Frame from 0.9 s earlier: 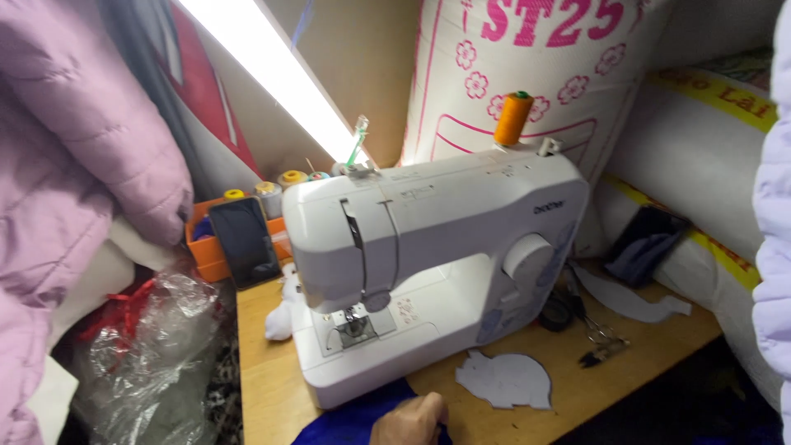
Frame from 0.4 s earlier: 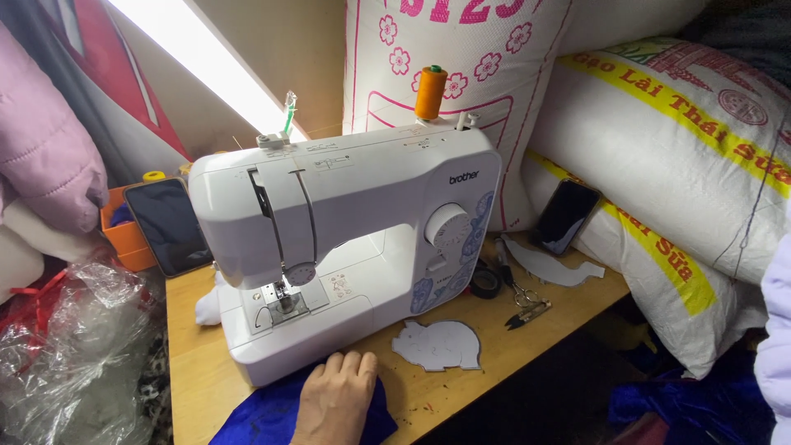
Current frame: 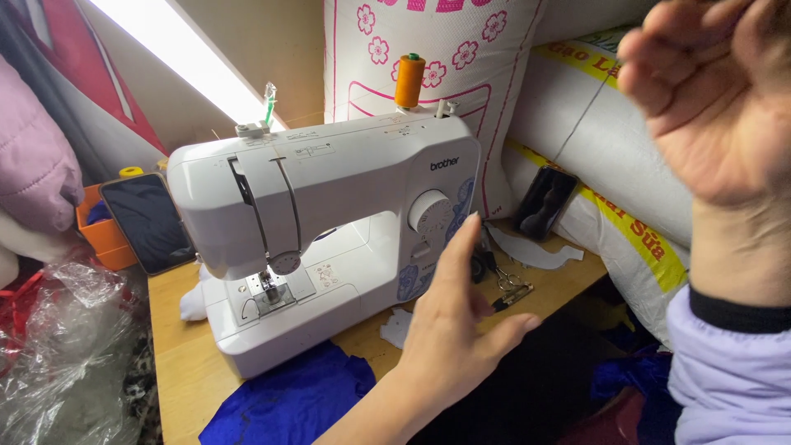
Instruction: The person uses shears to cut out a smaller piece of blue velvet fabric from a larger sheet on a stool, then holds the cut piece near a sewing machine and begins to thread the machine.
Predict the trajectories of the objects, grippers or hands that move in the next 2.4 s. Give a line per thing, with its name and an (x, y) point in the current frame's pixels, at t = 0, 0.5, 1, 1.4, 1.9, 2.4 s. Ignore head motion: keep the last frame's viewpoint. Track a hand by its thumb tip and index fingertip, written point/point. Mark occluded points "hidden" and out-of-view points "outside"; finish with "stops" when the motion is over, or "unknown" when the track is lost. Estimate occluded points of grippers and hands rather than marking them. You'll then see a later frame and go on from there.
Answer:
length of black thread: hidden (586, 249) (480, 295) (446, 315) (327, 362) (284, 351)
left hand: (528, 324)/(475, 221) (448, 359)/(454, 357) (299, 345)/(304, 344) (255, 351)/(261, 352) (189, 315)/(191, 309) (128, 272)/(116, 262)
right hand: (750, 39)/(700, 44) (748, 169)/(724, 168) (639, 245)/(626, 259) (618, 277)/(609, 281) (565, 340)/(562, 324) (538, 322)/(539, 314)

